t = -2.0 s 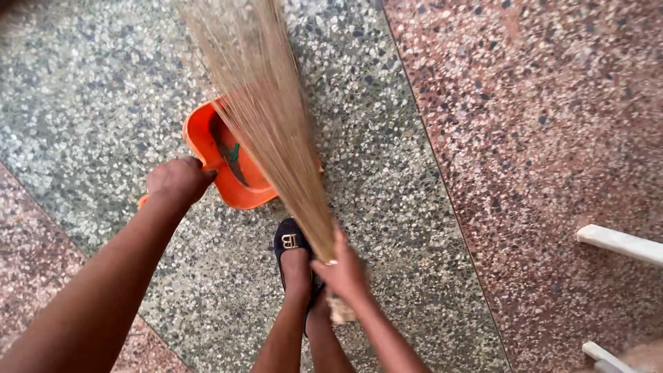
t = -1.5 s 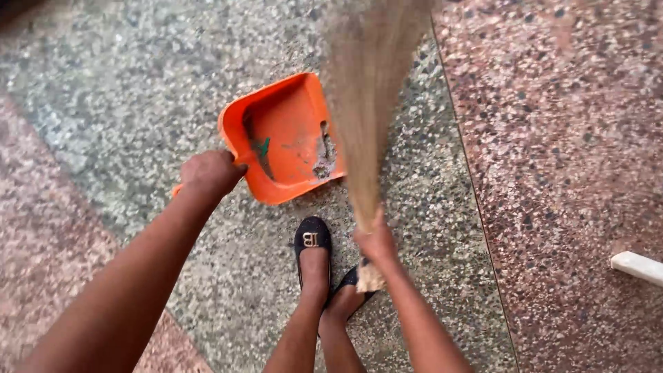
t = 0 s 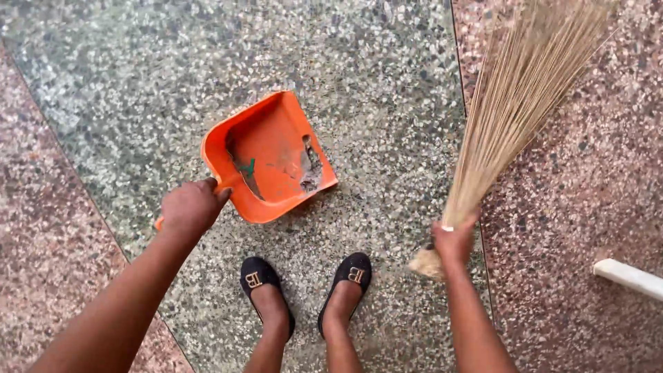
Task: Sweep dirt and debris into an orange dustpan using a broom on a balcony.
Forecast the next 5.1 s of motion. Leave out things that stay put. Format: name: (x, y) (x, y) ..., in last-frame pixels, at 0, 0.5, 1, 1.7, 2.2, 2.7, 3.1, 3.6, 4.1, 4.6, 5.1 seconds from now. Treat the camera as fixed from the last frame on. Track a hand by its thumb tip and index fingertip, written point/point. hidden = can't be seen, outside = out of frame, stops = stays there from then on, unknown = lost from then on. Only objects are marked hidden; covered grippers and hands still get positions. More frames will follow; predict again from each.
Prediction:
orange plastic dustpan: (268, 155) (247, 163) (205, 146) (206, 147) (192, 165) (163, 183) (159, 177) (155, 182) (157, 187) (153, 190) (115, 203)
straw hand broom: (495, 130) (301, 176) (416, 84) (354, 65) (248, 160) (250, 109) (219, 141) (206, 162) (370, 79) (180, 211) (198, 100)
left hand: (229, 190)/(211, 190) (223, 187)/(204, 189) (167, 183)/(153, 183) (174, 185)/(160, 190) (173, 199)/(161, 208) (136, 226)/(123, 226) (135, 227)/(125, 228) (143, 221)/(128, 224) (129, 233)/(120, 235) (137, 220)/(122, 220) (91, 248)/(85, 254)
right hand: (435, 222)/(482, 203) (323, 305)/(351, 261) (374, 177)/(414, 149) (364, 170)/(386, 134) (318, 278)/(335, 222) (289, 199)/(295, 155) (301, 244)/(307, 187) (268, 256)/(275, 207) (351, 190)/(392, 160) (234, 303)/(239, 254) (248, 161)/(247, 122)

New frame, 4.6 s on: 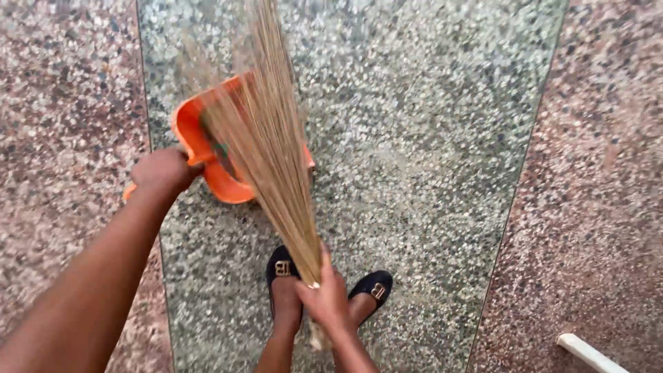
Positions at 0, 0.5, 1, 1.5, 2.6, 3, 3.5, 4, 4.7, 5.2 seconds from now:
orange plastic dustpan: (230, 140) (180, 138) (200, 150) (209, 156) (266, 160) (301, 162) (316, 145) (328, 140) hidden hidden
straw hand broom: (275, 171) (325, 74) (288, 131) (277, 156) (403, 186) (377, 199) (485, 196) (339, 203) hidden hidden
left hand: (208, 163)/(185, 158) (143, 175)/(127, 179) (172, 198)/(159, 204) (193, 196)/(171, 197) (229, 205)/(210, 201) (264, 185)/(244, 182) (277, 182)/(260, 175) (292, 186)/(274, 187) unknown
right hand: (298, 276)/(321, 231) (348, 146)/(359, 111) (327, 246)/(348, 201) (326, 255)/(332, 210) (392, 306)/(421, 278) (331, 279)/(361, 260) (421, 277)/(457, 265) (315, 325)/(350, 279) unknown

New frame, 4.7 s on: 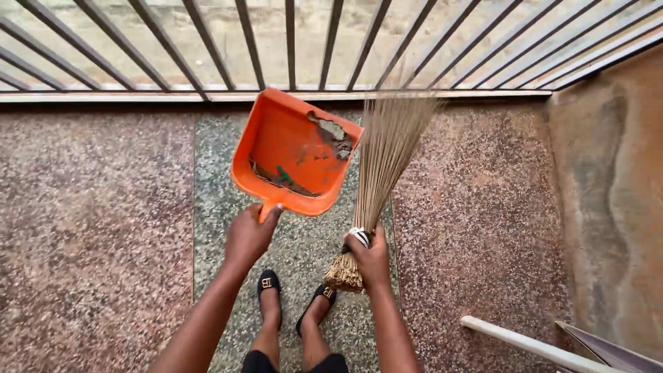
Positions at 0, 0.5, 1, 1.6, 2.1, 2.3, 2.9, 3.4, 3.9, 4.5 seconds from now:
orange plastic dustpan: (296, 155) (303, 145) (309, 125) (320, 164) (392, 204) (450, 246) (591, 359) (570, 372) (440, 348) (293, 340)
straw hand broom: (379, 174) (406, 183) (419, 179) (428, 220) (489, 273) (534, 310) outside outside (467, 341) (304, 343)
left hand: (283, 203)/(272, 214) (298, 223)/(292, 232) (325, 230)/(304, 232) (332, 252)/(318, 256) (370, 278)/(363, 290) (421, 311)/(405, 319) outside outside outside outside
right hand: (349, 235)/(365, 222) (358, 254)/(371, 233) (348, 258)/(382, 231) (352, 286)/(377, 260) (401, 325)/(430, 298) (434, 360)/(453, 333) outside outside outside outside

